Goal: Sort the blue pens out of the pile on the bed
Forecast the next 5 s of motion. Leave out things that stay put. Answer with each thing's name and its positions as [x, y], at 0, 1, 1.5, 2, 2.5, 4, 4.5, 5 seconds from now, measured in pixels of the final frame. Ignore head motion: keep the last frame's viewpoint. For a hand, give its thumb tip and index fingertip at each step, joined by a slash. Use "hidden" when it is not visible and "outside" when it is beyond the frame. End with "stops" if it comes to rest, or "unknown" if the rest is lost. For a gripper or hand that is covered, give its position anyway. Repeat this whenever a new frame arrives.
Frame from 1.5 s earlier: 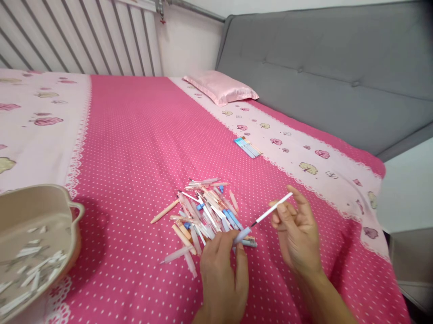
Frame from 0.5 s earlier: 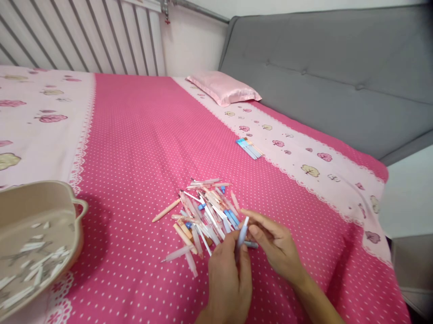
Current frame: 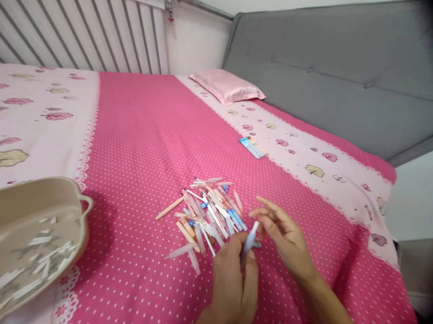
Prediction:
translucent pale blue pen barrel: [248, 244] [286, 285] [267, 261] [254, 250] [251, 248] [250, 246] [252, 242] [254, 242]
white pen refill: [255, 228] [307, 282] [280, 248] [262, 232] [258, 231] hidden hidden hidden
light blue pen upper barrel: [257, 246] [246, 231] [254, 221] [253, 215] [266, 211] [259, 217] stops
short peach pen barrel: hidden [248, 225] [239, 215] stops
left hand: [250, 251]/[255, 239] [269, 299]/[286, 290] [262, 274]/[271, 275] [254, 256]/[261, 262] [248, 258]/[255, 266] [253, 251]/[258, 258] [248, 248]/[259, 260] [253, 251]/[259, 259]
right hand: [263, 218]/[255, 200] [252, 230]/[252, 224] [255, 221]/[256, 221] [255, 219]/[249, 213] [267, 210]/[262, 210] [255, 227]/[246, 215] [257, 229]/[245, 212] [256, 231]/[248, 214]

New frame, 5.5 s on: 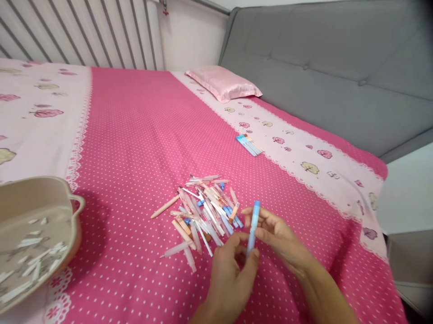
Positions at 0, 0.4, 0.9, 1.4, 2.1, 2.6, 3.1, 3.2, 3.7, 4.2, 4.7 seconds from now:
translucent pale blue pen barrel: [251, 241] [249, 238] [251, 241] [248, 238] [250, 243] [257, 263] [255, 242] [255, 242] [252, 244] [250, 246] [249, 246]
light blue pen upper barrel: [255, 215] [253, 213] [257, 216] [252, 215] [256, 217] [264, 221] [260, 217] [260, 217] [258, 219] stops
left hand: [256, 248]/[256, 246] [252, 245]/[256, 248] [254, 249]/[257, 254] [248, 245]/[253, 253] [256, 248]/[257, 245] [259, 251]/[272, 261] [260, 246]/[267, 256] [261, 246]/[268, 256] [256, 247]/[255, 259] [256, 250]/[254, 257] [256, 248]/[253, 256]
right hand: [252, 226]/[243, 211] [254, 223]/[242, 205] [249, 228]/[243, 213] [251, 226]/[240, 206] [250, 230]/[244, 213] [261, 234]/[245, 214] [257, 233]/[245, 215] [256, 233]/[244, 216] [252, 233]/[242, 216] [250, 238]/[242, 223] [249, 237]/[241, 223]

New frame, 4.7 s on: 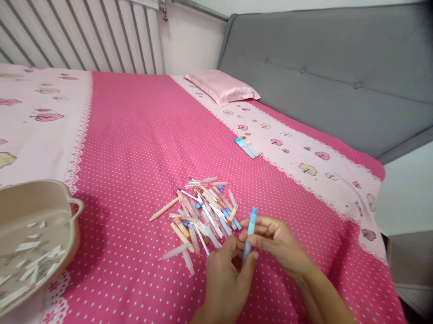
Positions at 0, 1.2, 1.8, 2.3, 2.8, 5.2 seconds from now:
translucent pale blue pen barrel: [247, 248] [247, 248] [247, 249] [247, 248] [247, 248] [205, 217]
light blue pen upper barrel: [252, 221] [252, 221] [251, 221] [251, 221] [251, 221] [216, 199]
left hand: [254, 251]/[251, 258] [253, 251]/[252, 255] [252, 250]/[251, 257] [253, 250]/[251, 257] [253, 250]/[251, 256] [210, 220]/[211, 220]
right hand: [247, 239]/[240, 225] [247, 240]/[240, 226] [246, 238]/[239, 225] [245, 238]/[239, 225] [246, 237]/[237, 222] [240, 227]/[236, 216]

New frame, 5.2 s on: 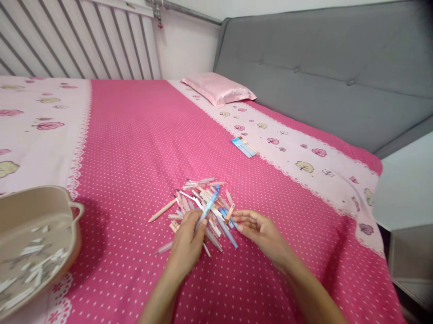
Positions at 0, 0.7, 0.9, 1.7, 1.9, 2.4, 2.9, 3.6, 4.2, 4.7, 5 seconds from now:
translucent pale blue pen barrel: [202, 217] [208, 228] [208, 227] [227, 231] [225, 229] [217, 230] [222, 228] [223, 229] [226, 230] [230, 232] [218, 226]
light blue pen upper barrel: [212, 199] [222, 217] [221, 216] [243, 212] [240, 210] [241, 214] [243, 216] [244, 216] [243, 216] [247, 216] [220, 206]
blue pen cap with clip: hidden hidden hidden hidden hidden [259, 206] [258, 208] [257, 208] [253, 208] [255, 208] [222, 194]
left hand: [206, 219]/[208, 220] [210, 228]/[215, 232] [210, 227]/[216, 228] [236, 233]/[243, 227] [231, 232]/[237, 220] [228, 230]/[232, 222] [226, 231]/[232, 221] [227, 231]/[232, 222] [229, 236]/[234, 223] [233, 239]/[238, 230] [226, 230]/[226, 223]
right hand: [235, 225]/[233, 215] [235, 226]/[232, 219] [235, 226]/[232, 219] [235, 227]/[230, 224] [239, 223]/[234, 218] [262, 210]/[258, 201] [261, 211]/[257, 200] [260, 211]/[257, 200] [258, 214]/[251, 199] [260, 210]/[253, 198] [246, 219]/[243, 212]

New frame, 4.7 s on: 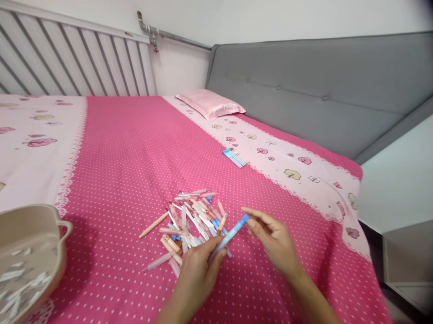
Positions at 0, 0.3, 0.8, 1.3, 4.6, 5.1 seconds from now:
translucent pale blue pen barrel: [222, 244] [210, 238] [202, 238] [204, 242] [237, 167] [237, 166]
light blue pen upper barrel: [237, 227] [211, 218] [192, 221] [187, 224] [228, 158] [228, 158]
blue pen cap with clip: [245, 219] [213, 206] [185, 209] [174, 210] [223, 154] [223, 153]
left hand: [225, 251]/[230, 242] [217, 242]/[218, 236] [213, 241]/[207, 234] [211, 235]/[204, 230] unknown
right hand: [249, 220]/[243, 208] [236, 230]/[233, 223] [211, 260]/[208, 254] [211, 253]/[211, 254] [237, 167]/[238, 170] [237, 168]/[238, 169]

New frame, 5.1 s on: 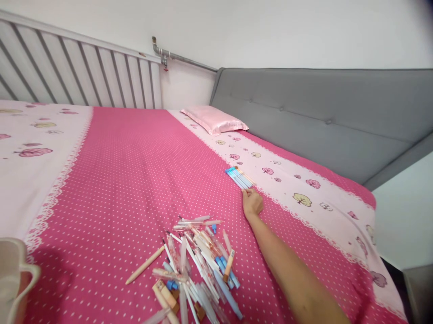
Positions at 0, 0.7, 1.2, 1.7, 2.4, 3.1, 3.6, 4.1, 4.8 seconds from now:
right hand: [245, 190]/[246, 191] [292, 249]/[291, 235] outside/[315, 279] outside/[316, 279] outside/[321, 291] outside/[325, 295] [335, 322]/[330, 294] [260, 265]/[265, 239] unknown

